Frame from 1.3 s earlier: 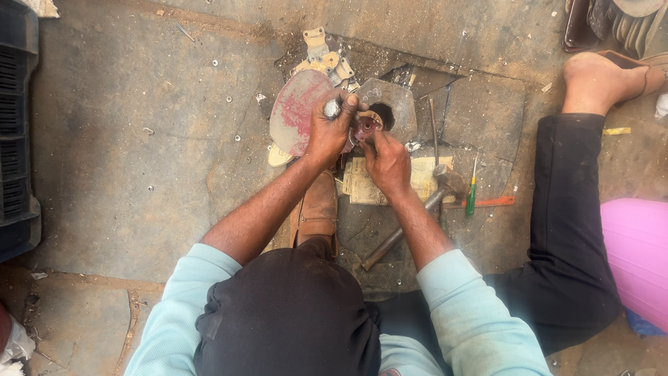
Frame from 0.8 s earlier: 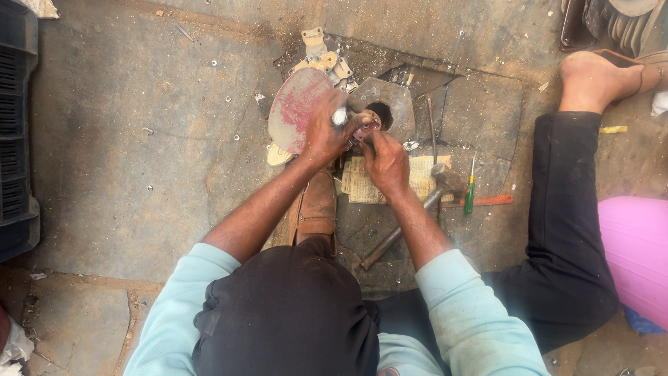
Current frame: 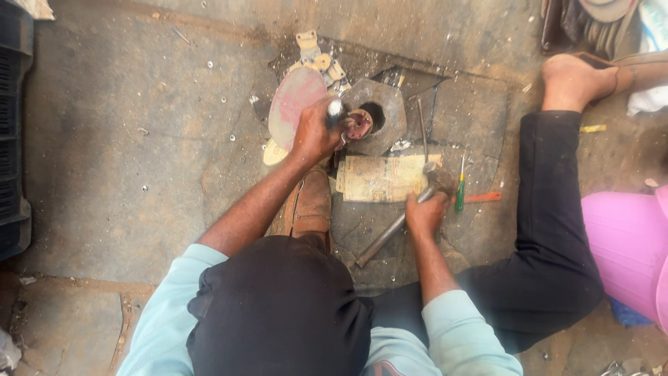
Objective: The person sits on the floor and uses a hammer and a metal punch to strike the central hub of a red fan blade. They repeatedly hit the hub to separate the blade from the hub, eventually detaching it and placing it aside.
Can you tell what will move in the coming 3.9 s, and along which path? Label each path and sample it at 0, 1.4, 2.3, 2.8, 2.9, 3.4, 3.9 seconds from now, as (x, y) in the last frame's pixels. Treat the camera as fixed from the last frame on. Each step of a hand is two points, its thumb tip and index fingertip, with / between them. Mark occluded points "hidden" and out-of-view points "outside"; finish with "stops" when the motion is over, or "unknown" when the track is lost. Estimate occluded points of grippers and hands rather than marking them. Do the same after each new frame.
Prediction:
metal-handled hammer: (415, 204) (389, 152) (600, 184) (427, 176) (434, 183) (413, 204) (399, 207)
metal punch: (336, 113) (345, 122) (342, 139) (334, 126) (306, 118) (357, 196) (353, 210)
left hand: (345, 122)/(344, 109) (349, 135)/(356, 116) (345, 142)/(352, 125) (342, 136)/(347, 114) (336, 123)/(334, 113) (364, 206)/(359, 191) (317, 153)/(323, 158)
right hand: (414, 195)/(437, 194) (408, 175)/(414, 139) (509, 237)/(563, 193) (428, 194)/(444, 165) (435, 192)/(450, 164) (407, 208)/(410, 200) (390, 211)/(399, 215)

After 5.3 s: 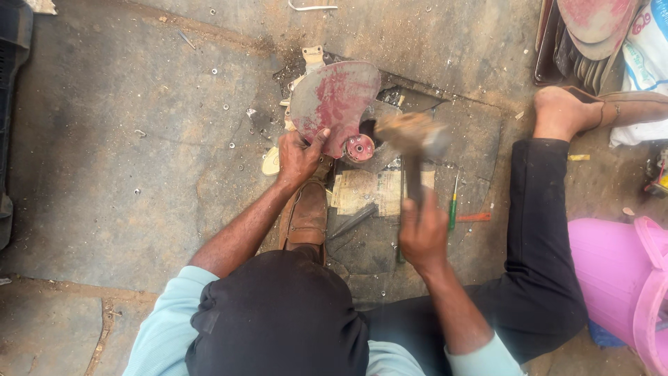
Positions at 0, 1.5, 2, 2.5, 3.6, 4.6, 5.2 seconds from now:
red fan blade with hub: (334, 104) (332, 114) (317, 104) (327, 82) (325, 157) stops
metal-handled hammer: (413, 180) (407, 171) (404, 201) (409, 212) (408, 183) (391, 175) (408, 162)
left hand: (326, 131)/(320, 144) (323, 136)/(318, 145) (311, 129)/(278, 102) (328, 118)/(337, 116) (309, 146)/(295, 149) (311, 150)/(292, 153) (307, 145)/(290, 148)
right hand: (407, 202)/(407, 202) (407, 191)/(414, 200) (406, 214)/(403, 225) (410, 226)/(405, 227) (405, 207)/(401, 209) (391, 197)/(395, 198) (400, 186)/(402, 190)

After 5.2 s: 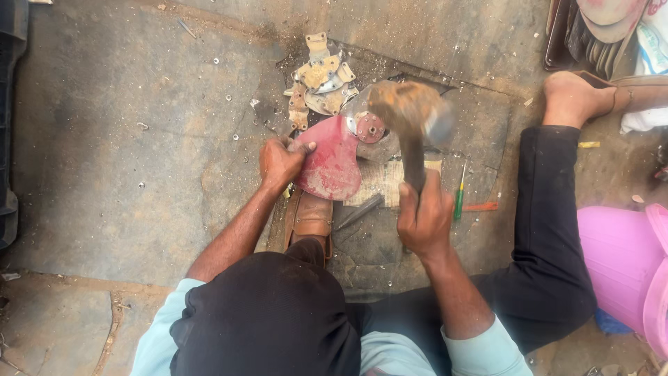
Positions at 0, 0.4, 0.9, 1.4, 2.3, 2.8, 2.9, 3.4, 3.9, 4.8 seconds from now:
red fan blade with hub: (331, 158) (326, 167) (326, 171) (354, 134) (334, 159) (336, 159) (333, 150) (320, 128) (346, 141) (343, 150)
metal-handled hammer: (413, 162) (387, 170) (381, 185) (434, 210) (410, 214) (410, 215) (410, 213) (411, 213) (410, 208) (410, 217)
left hand: (312, 145)/(296, 148) (306, 153)/(292, 160) (309, 162)/(293, 153) (334, 162)/(326, 162) (315, 145)/(294, 134) (311, 137)/(303, 129) (308, 123)/(300, 118) (307, 122)/(290, 126) (323, 158)/(314, 157) (335, 149)/(324, 137)
right hand: (405, 186)/(407, 189) (385, 191)/(391, 198) (385, 195)/(388, 206) (435, 217)/(422, 231) (398, 221)/(402, 229) (396, 221)/(402, 228) (397, 222)/(402, 227) stops

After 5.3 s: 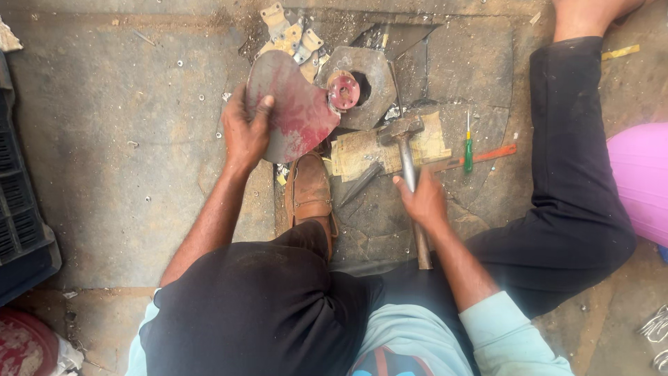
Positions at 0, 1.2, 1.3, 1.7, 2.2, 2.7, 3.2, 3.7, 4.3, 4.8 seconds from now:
red fan blade with hub: (295, 110) (309, 150) (308, 148) (305, 138) (305, 135) (338, 147) (314, 147) (313, 143) (304, 140) (291, 115)
metal-handled hammer: (409, 172) (387, 184) stops
left hand: (271, 98)/(257, 88) (299, 155)/(283, 114) (299, 154)/(287, 109) (300, 140)/(306, 91) (298, 136)/(299, 94) (317, 157)/(293, 138) (300, 128)/(302, 108) (294, 140)/(284, 117) (282, 132)/(273, 111) (270, 115)/(256, 101)
right hand: (398, 179)/(415, 172) (381, 136)/(371, 126) (378, 140)/(368, 132) (372, 144)/(360, 137) (369, 140)/(357, 135) (380, 141)/(368, 140) (390, 130)/(376, 127) (389, 112)/(375, 111) (383, 113)/(369, 108) (352, 93)/(356, 75)

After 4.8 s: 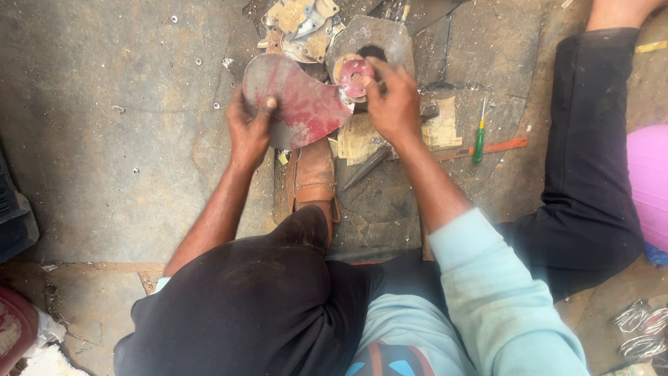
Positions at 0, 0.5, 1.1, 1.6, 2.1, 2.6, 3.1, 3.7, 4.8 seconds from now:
red fan blade with hub: (299, 102) (300, 96) (303, 85) (311, 62) (308, 54) (302, 98) (298, 83) (291, 69) (312, 112)
left hand: (276, 101)/(260, 83) (279, 90)/(266, 76) (281, 72)/(266, 55) (293, 33)/(280, 28) (290, 53)/(276, 48) (282, 99)/(260, 94) (276, 79)/(245, 55) (307, 112)/(318, 79) (287, 92)/(289, 84)
right hand: (367, 82)/(372, 62) (375, 93)/(375, 81) (371, 89)/(376, 77) (370, 97)/(378, 90) (365, 76)/(383, 50) (373, 81)/(362, 56) (372, 86)/(370, 65) (368, 102)/(367, 71) (353, 77)/(362, 56)

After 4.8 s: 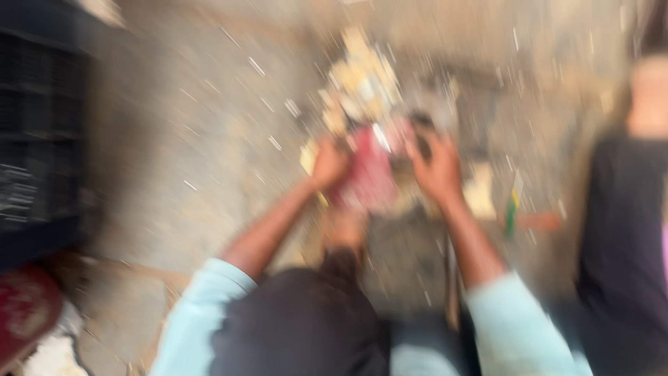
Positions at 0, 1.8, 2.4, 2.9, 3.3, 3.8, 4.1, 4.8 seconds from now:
red fan blade with hub: (365, 169) (409, 312) (413, 333) (420, 333) (438, 330) (500, 300) (508, 268) (462, 199)
right hand: (409, 146)/(419, 130) (479, 307)/(482, 284) (480, 325)/(493, 283) (486, 325)/(500, 285) (507, 301)/(510, 270) (586, 260)/(553, 229) (596, 241)/(574, 212) (521, 267)/(556, 199)

